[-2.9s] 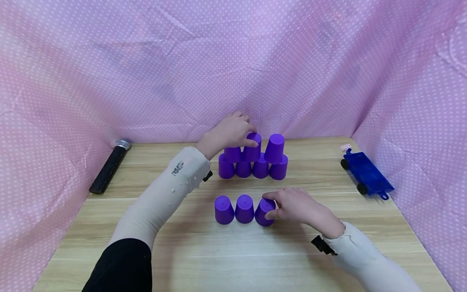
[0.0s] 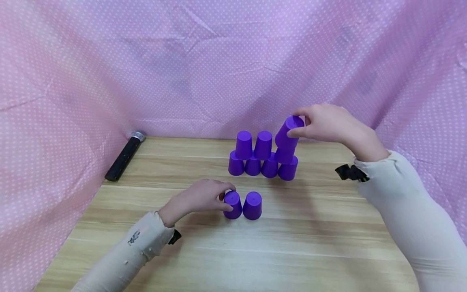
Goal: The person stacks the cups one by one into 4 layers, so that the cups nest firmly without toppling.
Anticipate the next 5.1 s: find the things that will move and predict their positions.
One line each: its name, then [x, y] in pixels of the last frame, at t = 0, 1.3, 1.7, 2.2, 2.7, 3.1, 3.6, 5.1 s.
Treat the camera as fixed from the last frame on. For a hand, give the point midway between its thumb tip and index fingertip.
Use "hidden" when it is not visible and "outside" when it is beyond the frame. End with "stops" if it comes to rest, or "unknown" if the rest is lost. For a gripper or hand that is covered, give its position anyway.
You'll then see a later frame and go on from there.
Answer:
purple plastic cup: [289, 133] [281, 125] stops
purple plastic cup: [232, 204] [232, 204] [232, 204] [232, 204] [232, 204] [232, 204] [230, 199] [243, 130]
left hand: [232, 204] [231, 204] [232, 204] [232, 204] [232, 205] [232, 204] [230, 195] [242, 122]
right hand: [290, 130] [280, 119] [281, 119] [281, 118] [282, 114] [284, 107] [270, 163] [251, 203]

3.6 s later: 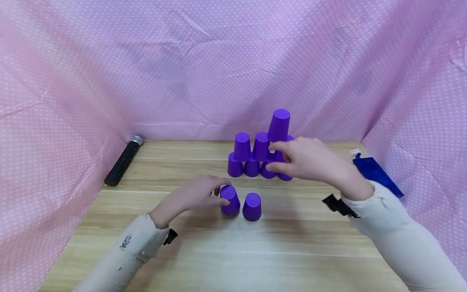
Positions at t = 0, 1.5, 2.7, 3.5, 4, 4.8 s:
purple plastic cup: [229, 200] [241, 132] [250, 124] stops
left hand: [228, 196] [239, 124] [250, 117] [253, 117] stops
right hand: [267, 164] [250, 204] stops

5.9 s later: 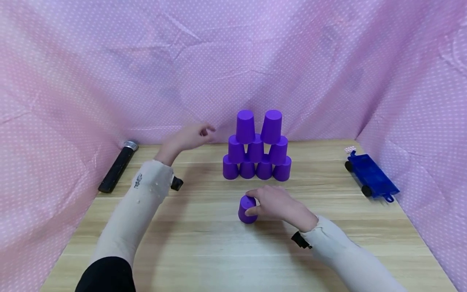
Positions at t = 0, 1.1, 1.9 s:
left hand: [214, 134] [226, 175] [227, 174]

